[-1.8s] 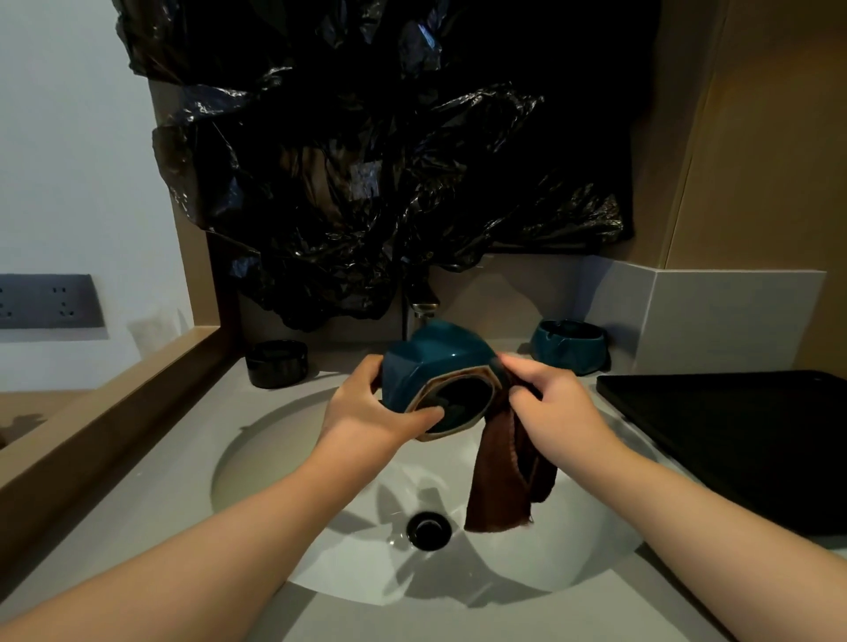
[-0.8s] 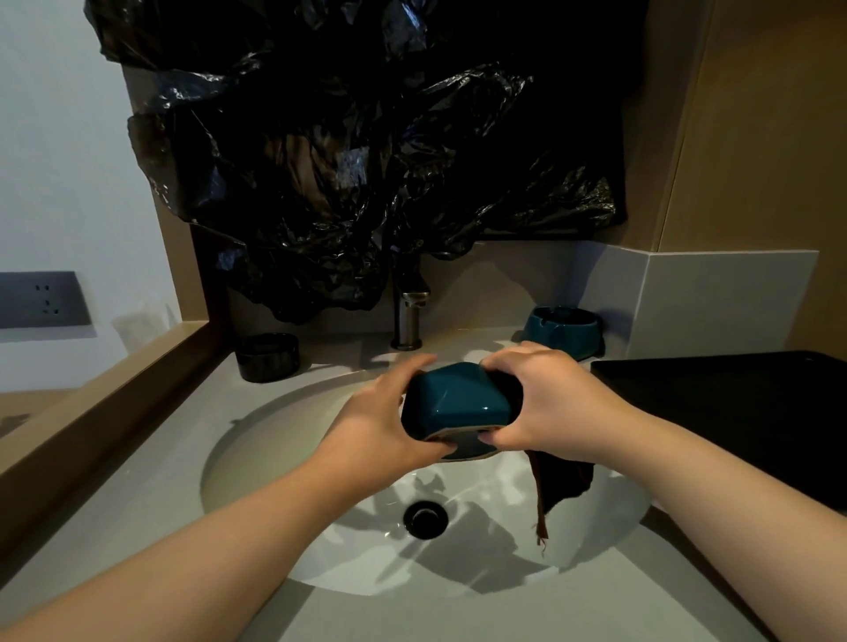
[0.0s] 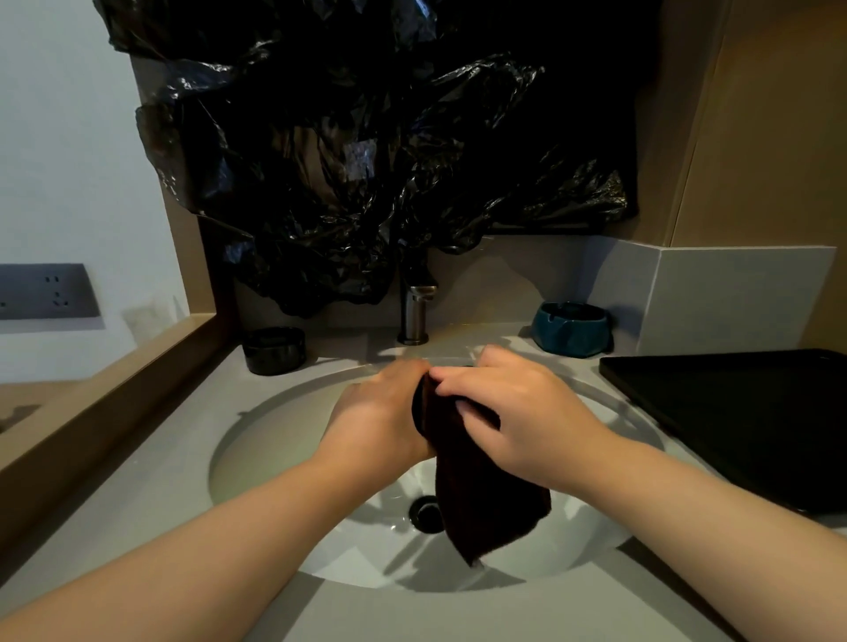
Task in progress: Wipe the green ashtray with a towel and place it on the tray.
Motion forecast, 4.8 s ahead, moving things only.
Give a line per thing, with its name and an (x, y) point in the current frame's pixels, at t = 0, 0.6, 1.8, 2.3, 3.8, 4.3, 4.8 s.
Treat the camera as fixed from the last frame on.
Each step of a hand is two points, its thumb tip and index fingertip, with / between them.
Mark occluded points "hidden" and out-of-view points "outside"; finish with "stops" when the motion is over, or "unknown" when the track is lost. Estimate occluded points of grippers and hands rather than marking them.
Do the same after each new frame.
green hexagonal ceramic ashtray: (426, 404) (442, 400) (437, 372) (451, 367) (464, 409) (454, 410) (448, 406)
dark brown towel: (479, 483) (511, 478) (490, 464) (521, 470) (547, 438) (508, 480) (509, 491)
left hand: (458, 420)/(444, 372) (448, 425)/(434, 361) (445, 413)/(420, 360) (448, 392)/(420, 359) (451, 436)/(450, 372) (448, 432)/(444, 367) (446, 429)/(435, 370)
right hand: (456, 408)/(434, 392) (477, 416)/(447, 396) (496, 374)/(461, 330) (515, 396)/(481, 368) (524, 363)/(494, 335) (488, 420)/(444, 377) (483, 401)/(439, 371)

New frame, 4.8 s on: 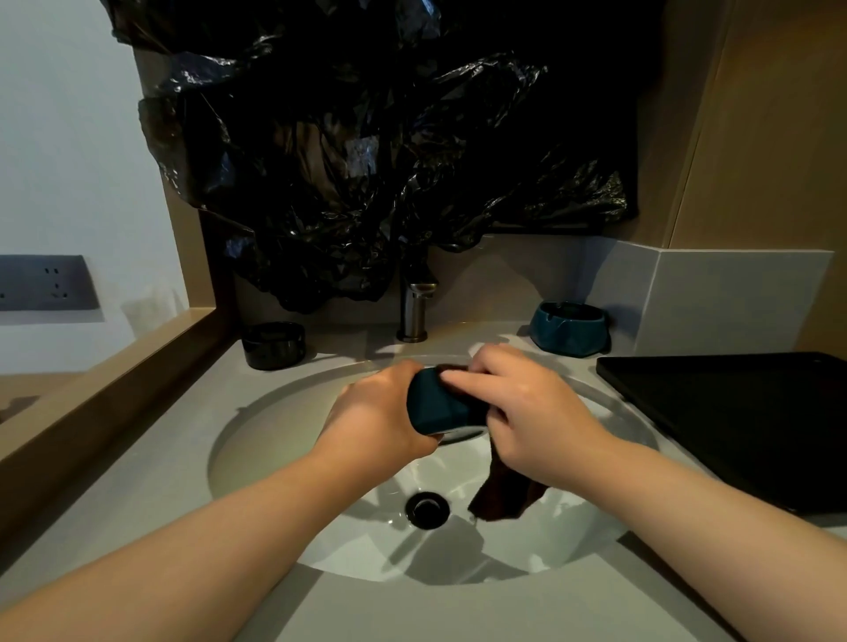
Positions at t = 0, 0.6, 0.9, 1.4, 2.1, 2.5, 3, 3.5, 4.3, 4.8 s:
green hexagonal ceramic ashtray: (446, 402) (437, 386) (438, 375) (446, 370) (440, 364) (452, 392) (470, 399) (471, 428) (466, 433) (467, 421)
dark brown towel: (506, 487) (496, 472) (490, 454) (495, 458) (493, 458) (553, 445) (556, 490) (569, 419) (527, 468) (533, 466)
left hand: (444, 426)/(434, 367) (446, 416)/(424, 362) (440, 411)/(420, 355) (443, 411)/(421, 354) (444, 390)/(412, 350) (441, 392)/(428, 384) (448, 388)/(449, 396) (450, 414)/(447, 421) (451, 409)/(448, 422) (445, 402)/(443, 415)
right hand: (481, 398)/(438, 368) (471, 383)/(447, 358) (484, 365)/(460, 331) (507, 348)/(472, 321) (515, 361)/(479, 323) (545, 374)/(523, 365) (488, 381)/(487, 401) (546, 343)/(527, 332) (471, 401)/(445, 380) (486, 386)/(455, 363)

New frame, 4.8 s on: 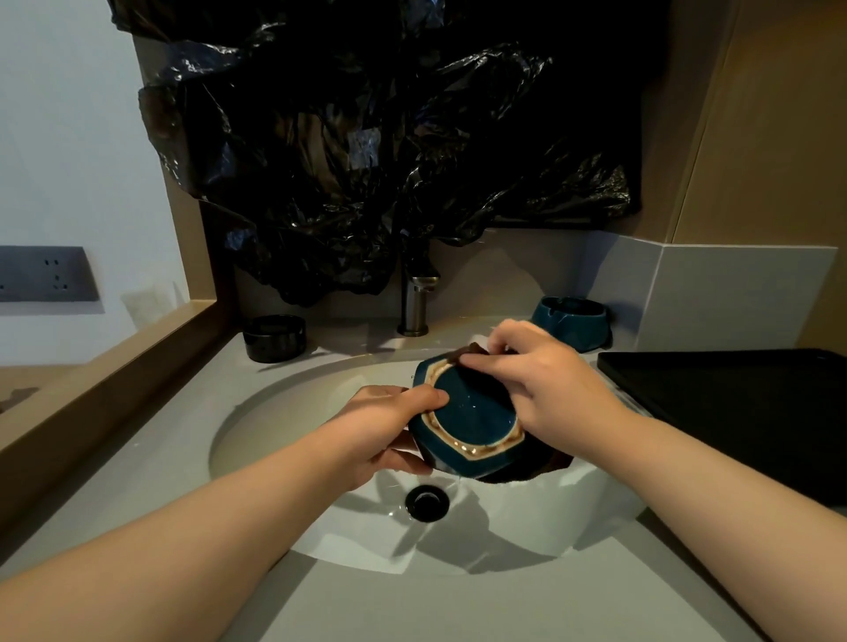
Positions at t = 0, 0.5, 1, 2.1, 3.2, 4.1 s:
green hexagonal ceramic ashtray: (468, 414) (452, 407) (445, 392) (441, 383) (453, 390) (421, 356)
dark brown towel: (533, 459) (506, 466) (504, 463) (500, 467) (510, 449) (479, 437)
left hand: (446, 395)/(444, 408) (439, 387)/(434, 402) (429, 377)/(426, 392) (429, 359)/(429, 378) (434, 375)/(436, 384) (402, 343)/(409, 356)
right hand: (488, 379)/(456, 356) (468, 383)/(430, 363) (472, 390)/(431, 368) (459, 375)/(415, 346) (476, 367)/(446, 337) (483, 368)/(444, 350)

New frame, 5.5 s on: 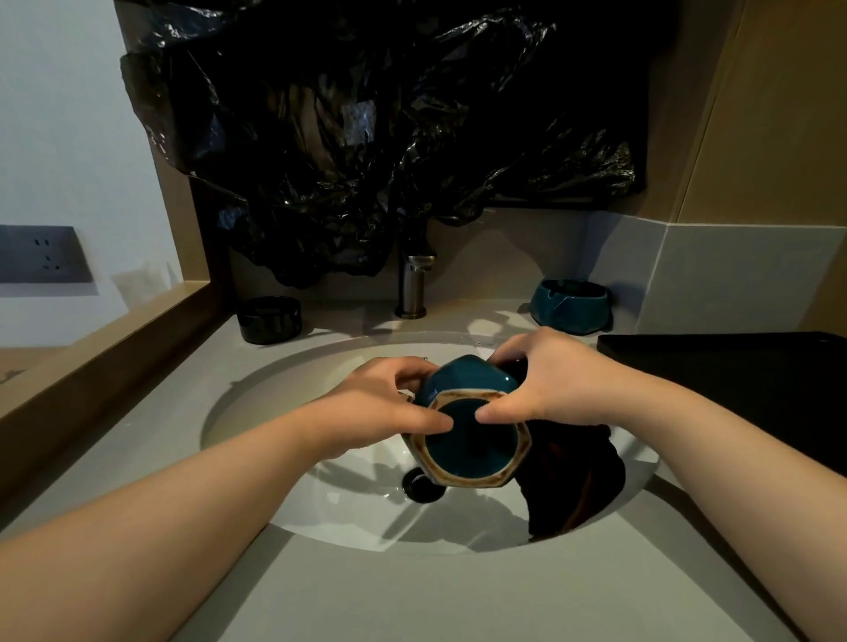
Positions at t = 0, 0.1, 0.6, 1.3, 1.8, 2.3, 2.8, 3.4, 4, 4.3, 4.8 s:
green hexagonal ceramic ashtray: (467, 421) (475, 416) (475, 406) (423, 340) (440, 363) (447, 348) (485, 364) (485, 381) (464, 387) (435, 371) (422, 344)
dark brown towel: (566, 474) (558, 461) (549, 436) (468, 456) (523, 450) (520, 429) (562, 457) (568, 454) (562, 422) (528, 410) (466, 473)
left hand: (460, 419)/(455, 376) (458, 407)/(453, 378) (457, 384)/(452, 391) (403, 335)/(405, 355) (426, 349)/(423, 370) (424, 341)/(417, 353) (446, 406)/(454, 339) (427, 331)/(459, 352) (432, 357)/(440, 366) (419, 340)/(410, 347) (409, 317)/(403, 331)
right hand: (468, 412)/(473, 375) (473, 381)/(476, 356) (463, 332)/(453, 318) (432, 382)/(416, 368) (458, 346)/(444, 340) (519, 324)/(501, 319) (510, 300)/(493, 351) (505, 334)/(498, 356) (542, 322)/(526, 319) (483, 315)/(493, 292) (459, 438)/(442, 354)

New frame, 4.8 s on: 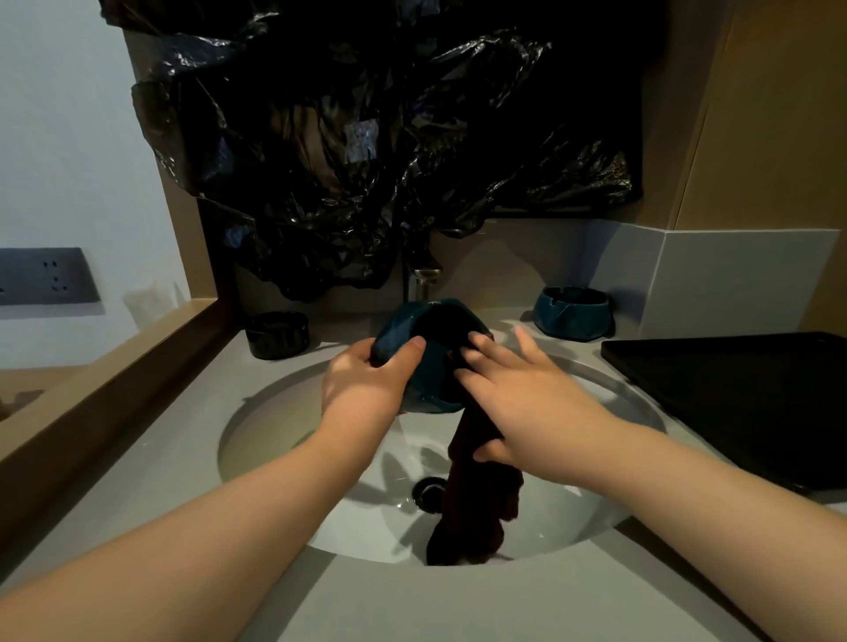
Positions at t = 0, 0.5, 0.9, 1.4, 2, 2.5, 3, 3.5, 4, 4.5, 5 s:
green hexagonal ceramic ashtray: (431, 356) (445, 350) (453, 343) (453, 359) (440, 360) (462, 369) (462, 360) (448, 358) (466, 412) (452, 392) (444, 388)
dark brown towel: (479, 483) (469, 488) (500, 501) (545, 470) (487, 445) (469, 462) (511, 436) (516, 426) (516, 469) (501, 482) (497, 475)
left hand: (418, 331)/(413, 344) (431, 335)/(425, 334) (438, 343)/(431, 330) (442, 339)/(437, 346) (428, 333)/(419, 348) (459, 349)/(440, 345) (449, 338)/(442, 345) (440, 338)/(433, 348) (459, 373)/(444, 398) (448, 357)/(433, 374) (437, 355)/(424, 372)
right hand: (471, 448)/(451, 366) (484, 420)/(436, 400) (483, 419)/(409, 377) (505, 390)/(468, 358) (514, 374)/(490, 365) (469, 392)/(482, 382) (482, 355)/(499, 310) (505, 338)/(526, 309) (500, 392)/(500, 391) (486, 410)/(477, 397) (494, 422)/(480, 422)

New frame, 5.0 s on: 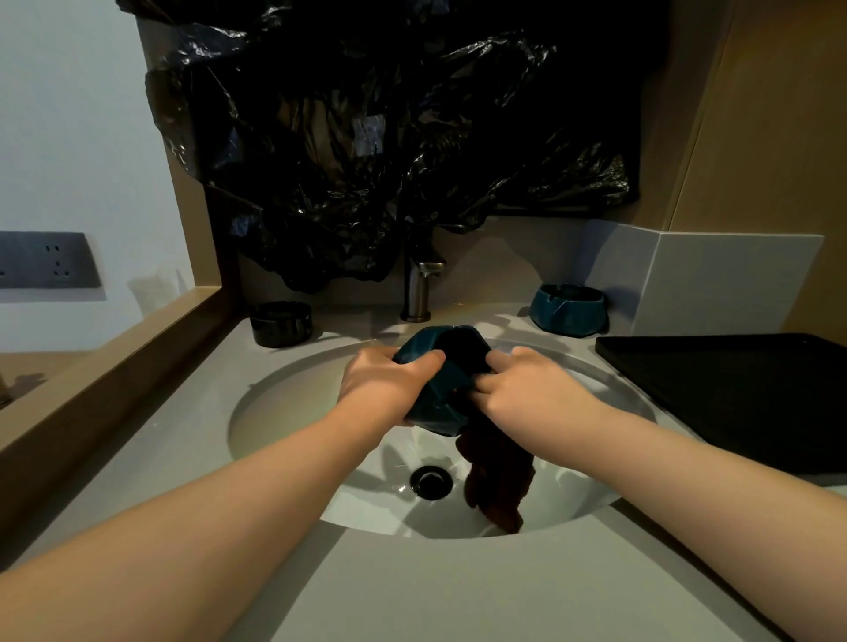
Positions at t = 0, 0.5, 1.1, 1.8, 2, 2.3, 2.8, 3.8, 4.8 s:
green hexagonal ceramic ashtray: (446, 377) (443, 374) (460, 395) (453, 383) (469, 398) (449, 374) (442, 374) (500, 418) (457, 407)
dark brown towel: (495, 461) (489, 430) (587, 435) (547, 472) (490, 395) (501, 482) (485, 370) (590, 443) (506, 440)
left hand: (440, 345)/(427, 362) (432, 340)/(424, 363) (442, 352)/(426, 381) (447, 346)/(431, 364) (459, 359)/(442, 386) (443, 341)/(428, 362) (424, 335)/(416, 359) (477, 393)/(468, 378) (446, 363)/(431, 387)
right hand: (493, 411)/(479, 410) (485, 369)/(490, 340) (502, 359)/(488, 352) (516, 407)/(463, 404) (520, 389)/(505, 389) (487, 413)/(476, 431) (517, 347)/(482, 336) (505, 363)/(511, 361) (474, 390)/(449, 376)

